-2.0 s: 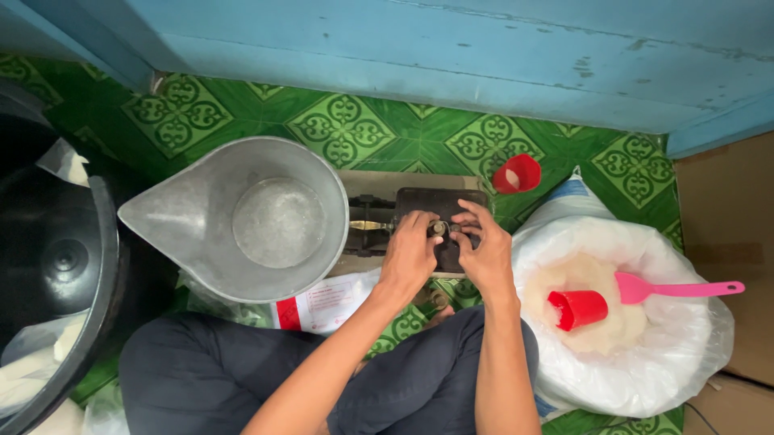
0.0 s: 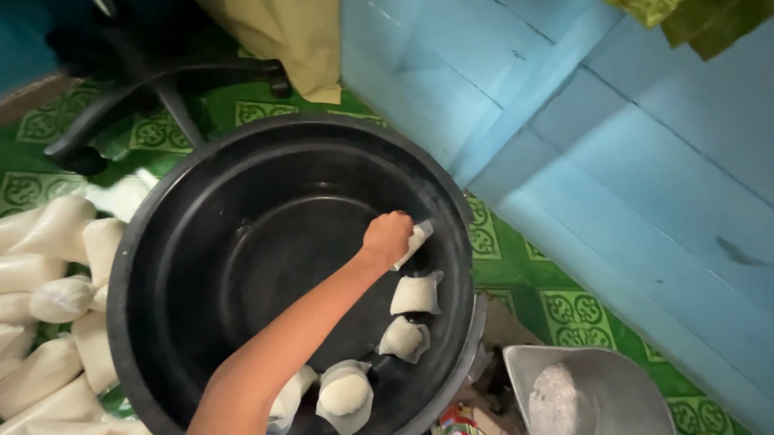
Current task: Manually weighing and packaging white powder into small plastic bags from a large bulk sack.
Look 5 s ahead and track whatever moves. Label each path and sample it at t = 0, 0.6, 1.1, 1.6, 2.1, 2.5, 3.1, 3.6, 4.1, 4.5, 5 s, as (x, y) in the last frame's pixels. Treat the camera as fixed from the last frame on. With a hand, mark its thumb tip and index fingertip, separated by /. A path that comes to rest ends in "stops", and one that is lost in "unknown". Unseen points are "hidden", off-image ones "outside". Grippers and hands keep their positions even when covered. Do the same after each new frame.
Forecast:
small clear plastic bag of white powder: (412, 243) (450, 270) outside outside outside outside outside outside (576, 431) stops
left hand: (411, 236)/(404, 234) (459, 266)/(450, 275) outside outside outside outside outside outside outside outside outside

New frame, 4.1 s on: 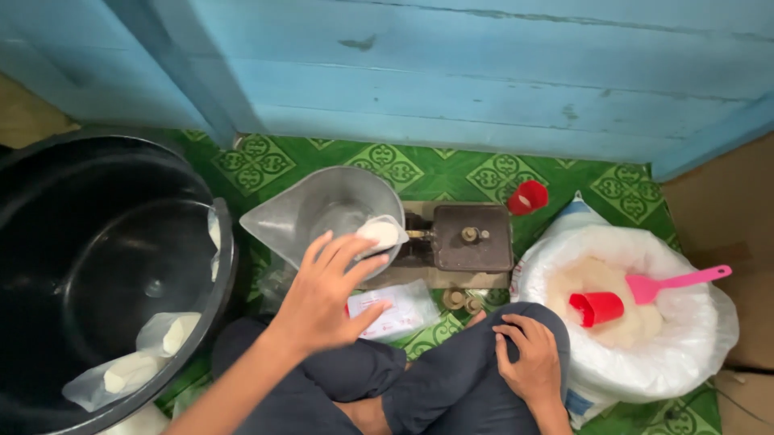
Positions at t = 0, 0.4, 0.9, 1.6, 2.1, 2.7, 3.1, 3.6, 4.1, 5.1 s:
red plastic scoop cup: (596, 308) (596, 308) (610, 302) (616, 295) (614, 297) (637, 277) (537, 237) (430, 216) (546, 253) (663, 276)
left hand: (384, 305)/(384, 260) (413, 395)/(409, 369) outside/(426, 404) (404, 409)/(410, 403) (404, 409)/(410, 403) (410, 409)/(421, 400) (435, 423)/(425, 398) (426, 422)/(419, 400) (426, 428)/(420, 403) (417, 416)/(413, 394)
right hand: (501, 341)/(498, 331) (516, 341)/(515, 329) (618, 300)/(656, 293) (615, 303)/(636, 298) (625, 302)/(637, 306) (666, 288)/(659, 284) (557, 248)/(555, 239) (430, 224)/(438, 213) (560, 262)/(559, 255) (657, 284)/(678, 285)

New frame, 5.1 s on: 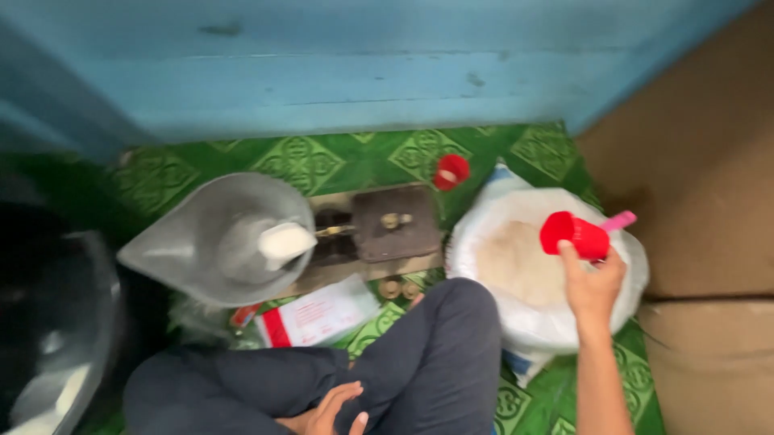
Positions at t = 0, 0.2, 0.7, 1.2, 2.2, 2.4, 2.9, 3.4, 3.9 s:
small clear plastic bag of white powder: (285, 243) (285, 243) (285, 243) (294, 234) (290, 235) (291, 234) (282, 233) (292, 227) (291, 229)
red plastic scoop cup: (574, 237) (506, 212) (295, 209) (280, 208) (295, 210) (300, 206) (312, 198) (326, 198) (339, 199)
left hand: (362, 414)/(357, 392) (331, 392)/(329, 364) (254, 280)/(236, 249) (268, 256)/(258, 234) (268, 250)/(254, 244) (264, 250)/(251, 245) (249, 226)/(240, 220) (260, 227)/(254, 210) (294, 248)/(283, 247)
right hand: (566, 247)/(585, 245) (510, 230)/(526, 216) (306, 249)/(311, 178) (292, 247)/(290, 176) (297, 238)/(311, 177) (301, 228)/(321, 172) (308, 216)/(334, 171) (319, 214)/(348, 177) (331, 215)/(363, 179)

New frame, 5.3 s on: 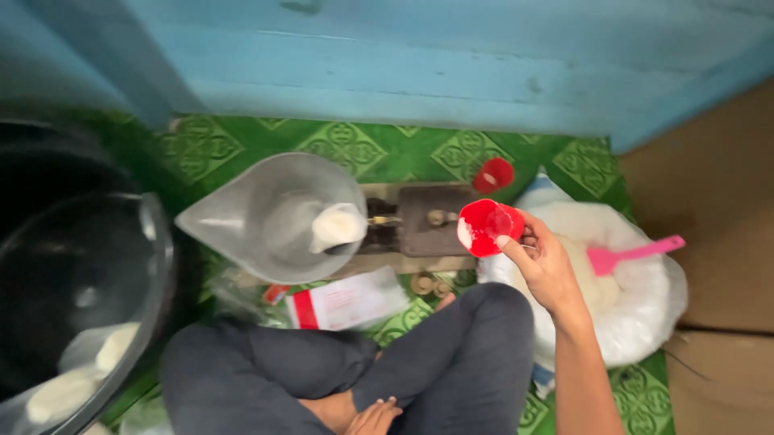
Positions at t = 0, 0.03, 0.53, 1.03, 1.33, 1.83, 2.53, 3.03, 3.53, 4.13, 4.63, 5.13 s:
small clear plastic bag of white powder: (339, 226) (339, 226) (339, 226) (339, 226) (339, 226) (339, 226) (327, 221) (323, 227) (325, 223) (326, 223) (340, 219) (340, 219)
red plastic scoop cup: (489, 227) (500, 230) (591, 263) (605, 261) (552, 232) (364, 197) (341, 196) (332, 206) (346, 199) (368, 192) (390, 190) (400, 192)
right hand: (504, 246)/(508, 217) (515, 250)/(518, 221) (574, 285)/(614, 256) (599, 274)/(626, 268) (560, 253)/(571, 227) (375, 234)/(383, 168) (344, 231)/(354, 157) (334, 237)/(342, 171) (350, 226)/(359, 162) (372, 206)/(387, 163) (391, 205)/(409, 166) (398, 205)/(419, 170)

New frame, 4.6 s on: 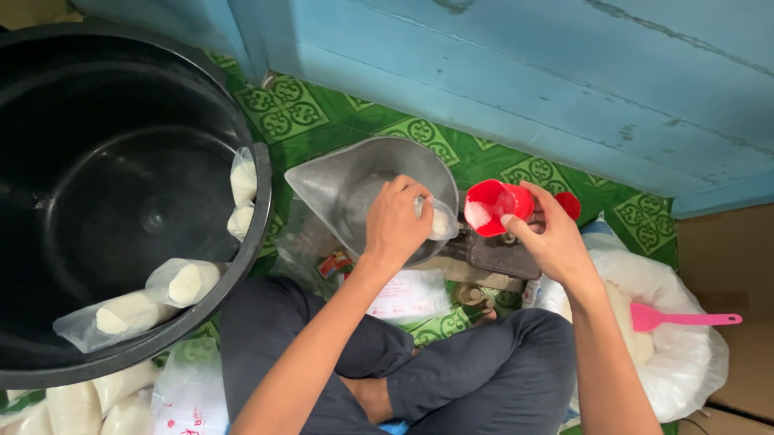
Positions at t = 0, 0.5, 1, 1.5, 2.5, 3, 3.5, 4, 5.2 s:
small clear plastic bag of white powder: (438, 221) (443, 222) (434, 219) (422, 222) stops
red plastic scoop cup: (497, 207) (507, 212) (514, 219) (514, 224) (510, 227) (509, 227) (510, 228) (510, 226) (496, 216)
left hand: (426, 204)/(426, 203) (454, 231)/(447, 220) (454, 239)/(446, 240) (420, 274)/(422, 261) (405, 316)/(399, 303) (404, 315)/(399, 302) (406, 316)/(402, 301) (407, 324)/(402, 309) (401, 364)/(399, 346)
right hand: (499, 222)/(519, 188) (508, 225)/(528, 194) (515, 233)/(536, 204) (515, 238)/(535, 209) (521, 244)/(536, 214) (519, 245)/(534, 215) (518, 244)/(535, 214) (520, 244)/(537, 212) (503, 234)/(527, 206)

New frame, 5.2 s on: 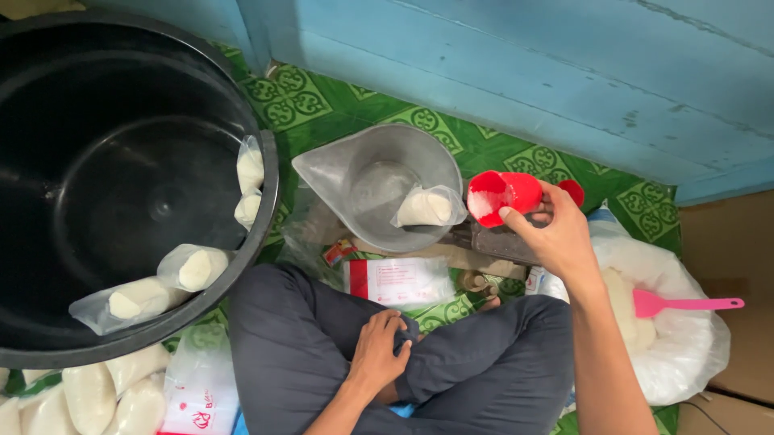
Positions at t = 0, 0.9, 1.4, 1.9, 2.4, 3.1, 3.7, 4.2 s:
red plastic scoop cup: (502, 197) (473, 183) (471, 183) (483, 185) (489, 187) stops
right hand: (509, 215)/(532, 188) (471, 215)/(497, 160) (467, 217)/(493, 159) (484, 212)/(512, 165) (493, 211)/(519, 172) stops

